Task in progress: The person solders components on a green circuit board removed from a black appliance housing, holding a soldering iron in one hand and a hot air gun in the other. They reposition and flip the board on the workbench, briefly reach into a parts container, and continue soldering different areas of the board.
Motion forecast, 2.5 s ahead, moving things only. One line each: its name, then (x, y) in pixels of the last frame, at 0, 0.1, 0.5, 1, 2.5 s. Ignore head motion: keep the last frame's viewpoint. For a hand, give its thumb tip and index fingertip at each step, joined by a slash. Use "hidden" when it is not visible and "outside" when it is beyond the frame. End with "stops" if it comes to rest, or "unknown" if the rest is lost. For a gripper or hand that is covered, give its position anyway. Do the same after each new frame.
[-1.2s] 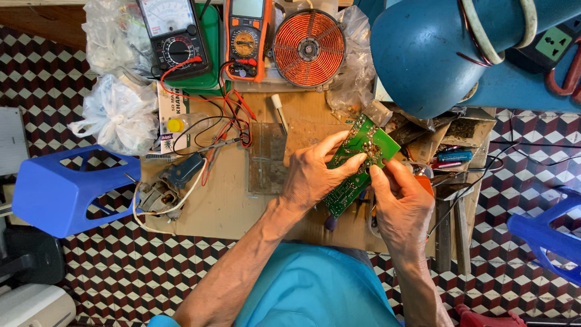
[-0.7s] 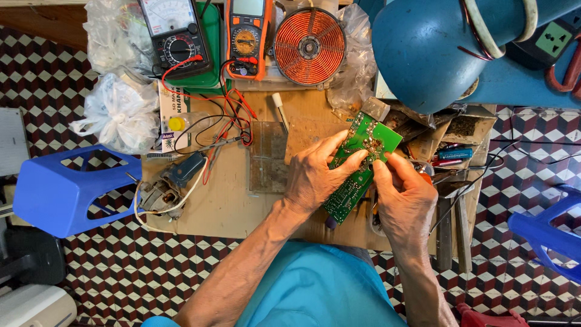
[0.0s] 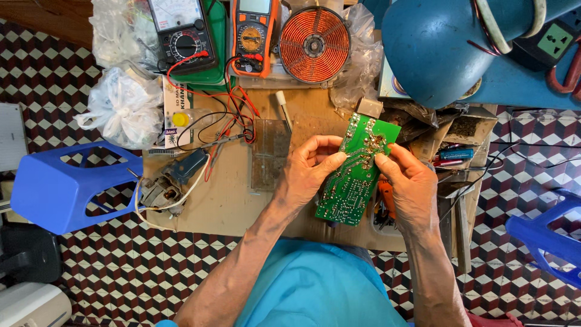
green circuit board: (358, 170) (359, 169) (360, 170) (336, 160) (341, 137)
orange soldering gun: (425, 184) (425, 184) (425, 184) (425, 184) (431, 220)
long cream desoldering pump: (286, 114) (286, 114) (286, 114) (286, 114) (250, 167)
left hand: (342, 158)/(344, 144) (344, 159)/(347, 146) (344, 161)/(348, 148) (331, 140)/(337, 133) (263, 157)/(256, 154)
right hand: (380, 158)/(378, 142) (379, 158)/(378, 141) (379, 159)/(379, 144) (362, 170)/(352, 172) (429, 216)/(457, 207)

